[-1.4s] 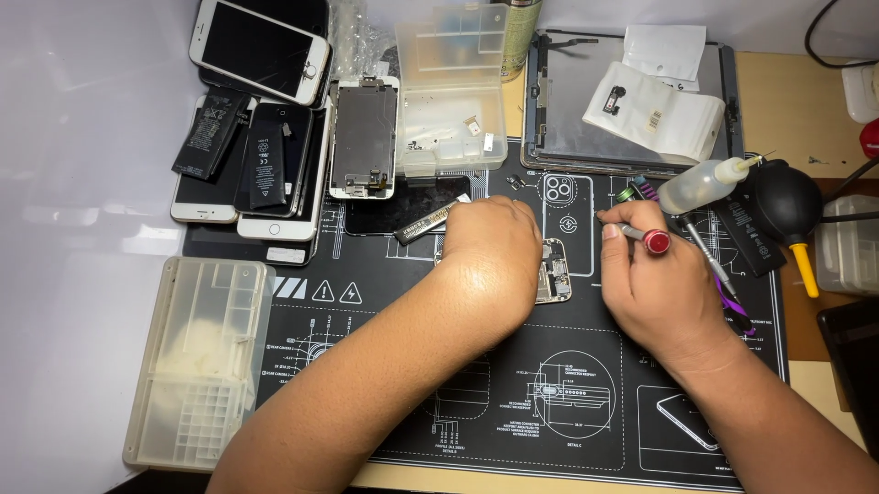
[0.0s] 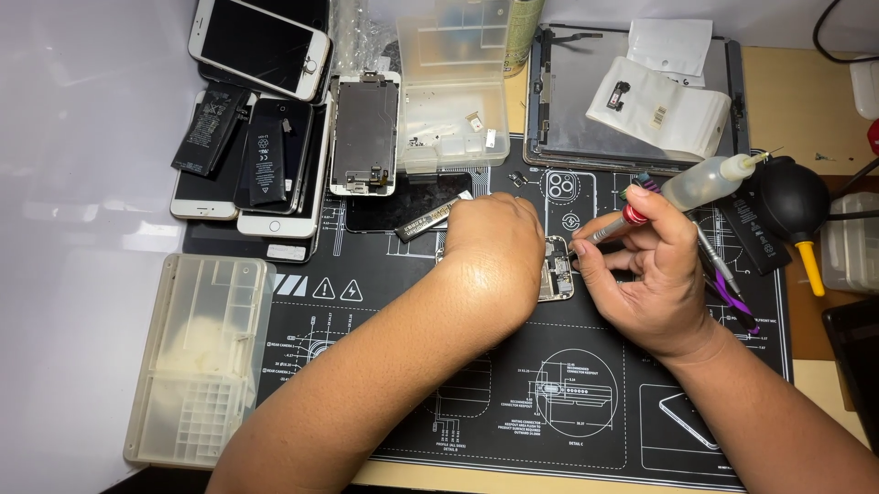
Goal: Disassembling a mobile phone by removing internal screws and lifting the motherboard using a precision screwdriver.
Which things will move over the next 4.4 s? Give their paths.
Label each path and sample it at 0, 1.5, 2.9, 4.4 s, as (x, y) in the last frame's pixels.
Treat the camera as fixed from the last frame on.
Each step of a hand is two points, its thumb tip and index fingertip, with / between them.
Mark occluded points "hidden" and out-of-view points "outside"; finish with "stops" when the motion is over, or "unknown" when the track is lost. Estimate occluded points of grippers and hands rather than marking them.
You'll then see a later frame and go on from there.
precision screwdriver with red cap: (610, 229) (593, 244) (607, 234) (601, 236)
right hand: (580, 252)/(633, 196) (590, 259)/(612, 216) (590, 257)/(630, 203) (581, 259)/(622, 208)

